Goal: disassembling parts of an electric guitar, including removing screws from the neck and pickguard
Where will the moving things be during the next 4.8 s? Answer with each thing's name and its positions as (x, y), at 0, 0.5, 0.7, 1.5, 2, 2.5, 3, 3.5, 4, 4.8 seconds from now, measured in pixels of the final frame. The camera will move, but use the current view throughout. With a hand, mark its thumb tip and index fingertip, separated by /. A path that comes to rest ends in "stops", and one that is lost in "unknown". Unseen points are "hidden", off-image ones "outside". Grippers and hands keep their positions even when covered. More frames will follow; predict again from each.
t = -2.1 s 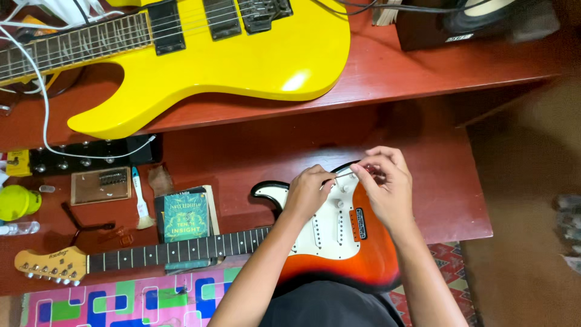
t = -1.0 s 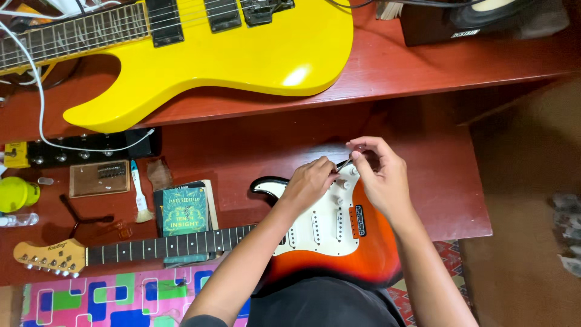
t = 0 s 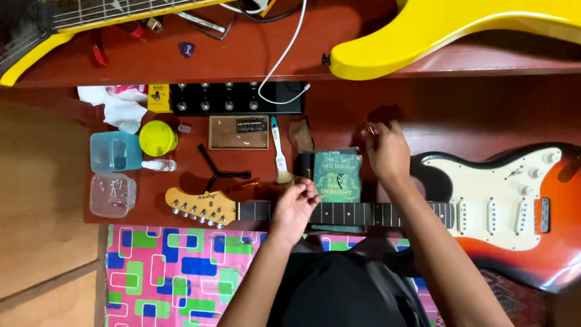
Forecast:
red-handled screwdriver: (372, 134) (376, 154) (379, 161) stops
bunch of small screws: (339, 180) (339, 180) hidden hidden hidden hidden (313, 191) (305, 193) (303, 187) (306, 182)
left hand: (305, 184)/(306, 182) (301, 180)/(307, 183) (307, 181)/(323, 161) (300, 182)/(319, 160) (298, 174)/(321, 157) (303, 172)/(326, 158) (304, 171)/(317, 169) (293, 169)/(307, 176) (292, 164)/(312, 162) (293, 162)/(317, 157)
right hand: (362, 134)/(369, 127) (369, 160)/(371, 139) (338, 185)/(340, 173) (339, 182)/(340, 176) (337, 184)/(337, 174) (312, 194)/(313, 188) (341, 193)/(336, 188) (335, 193)/(336, 181) (340, 185)/(338, 182) (335, 179)/(335, 175)

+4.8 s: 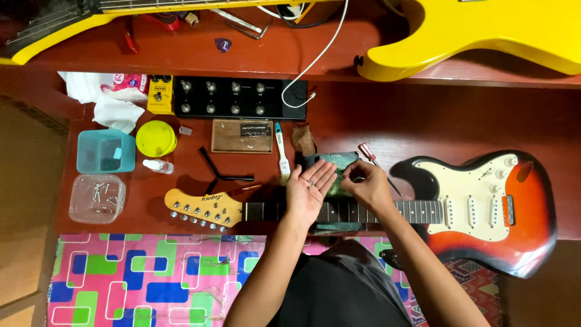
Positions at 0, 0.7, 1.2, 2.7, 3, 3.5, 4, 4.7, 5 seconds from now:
bunch of small screws: (311, 184) (321, 187) (299, 195) hidden hidden hidden (102, 194) stops
left hand: (301, 164)/(323, 160) (312, 165)/(327, 170) (288, 174)/(302, 178) (102, 207)/(120, 217) (111, 176)/(115, 189) (111, 184)/(108, 189) (277, 226)/(273, 225) (390, 221)/(378, 194) (391, 215)/(377, 193)
right hand: (343, 180)/(343, 175) (335, 195)/(327, 191) (344, 190)/(343, 186) (114, 247)/(111, 239) (66, 241)/(70, 217) (116, 248)/(128, 226) (349, 256)/(348, 223) (417, 262)/(412, 244) (413, 258)/(417, 230)

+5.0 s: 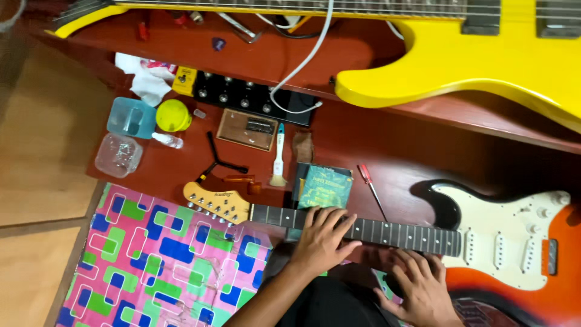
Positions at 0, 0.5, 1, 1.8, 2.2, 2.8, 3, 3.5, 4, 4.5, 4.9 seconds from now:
orange string winder: (245, 182) (242, 178) (208, 198) (217, 242) (216, 255) (226, 243) (229, 237) (223, 239) (220, 245) (225, 241) (227, 234)
left hand: (359, 242)/(353, 216) (196, 210)/(201, 202) (193, 219)/(207, 216) (219, 239)/(226, 239) (222, 251)/(223, 246) (229, 248)/(233, 246) (222, 242)/(229, 237) (213, 240)/(221, 237) (211, 246)/(219, 241) (216, 243)/(223, 238) (219, 237)/(225, 236)
right hand: (376, 291)/(390, 265) (251, 186)/(255, 170) (217, 208)/(216, 199) (241, 234)/(237, 208) (223, 259)/(232, 246) (229, 241)/(237, 238) (230, 241)/(242, 239) (227, 237)/(236, 235) (228, 238)/(226, 243) (239, 232)/(235, 237) (251, 247)/(249, 242)

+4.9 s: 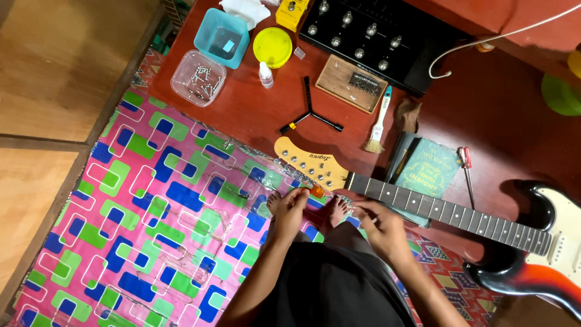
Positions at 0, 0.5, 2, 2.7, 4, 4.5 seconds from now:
orange string winder: (314, 192) (314, 193) (321, 196) (310, 199) (318, 211) (316, 204)
left hand: (307, 193)/(310, 193) (310, 204)/(305, 202) (317, 201)/(322, 216) (307, 196)/(312, 201) (325, 202)/(327, 215) (320, 195)/(323, 211)
right hand: (356, 210)/(352, 204) (371, 184)/(374, 168) (355, 182)/(359, 173) stops

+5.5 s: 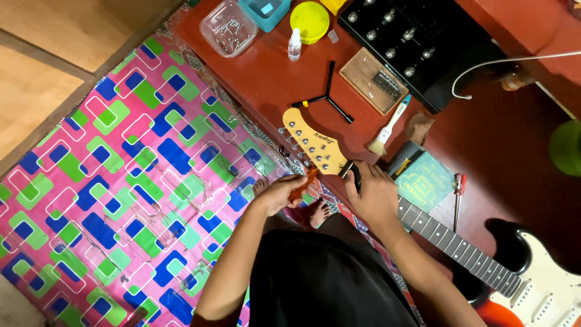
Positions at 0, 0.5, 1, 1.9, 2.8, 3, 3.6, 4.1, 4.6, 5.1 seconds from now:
orange string winder: (304, 183) (308, 175) (306, 176) (308, 171) (303, 164) (304, 164) (305, 169) (308, 168) (296, 166) (289, 156)
left hand: (306, 179)/(306, 185) (306, 180)/(308, 182) (303, 176)/(302, 178) (302, 172)/(303, 188) (292, 158)/(289, 173) (291, 158)/(291, 172) (301, 176)/(303, 186) (313, 180)/(310, 180) (302, 168)/(302, 160) (293, 160)/(290, 152)

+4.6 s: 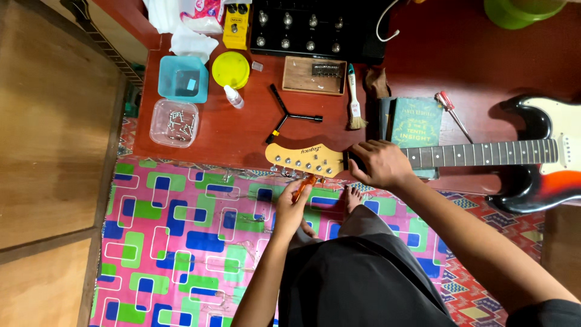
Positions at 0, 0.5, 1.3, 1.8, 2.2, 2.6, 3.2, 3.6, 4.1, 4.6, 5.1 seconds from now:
orange string winder: (304, 187) (292, 183) (297, 178) (299, 180) (297, 179) (297, 181) (299, 177) (295, 180) (297, 187) (304, 183) (304, 193)
left hand: (310, 186)/(305, 178) (299, 184)/(291, 180) (289, 181)/(298, 189) (295, 182)/(307, 190) (288, 178)/(298, 189) (287, 180)/(296, 190) (289, 181)/(300, 191) (284, 183)/(294, 192) (306, 188)/(306, 193) (300, 180)/(299, 202) (302, 189)/(315, 188)

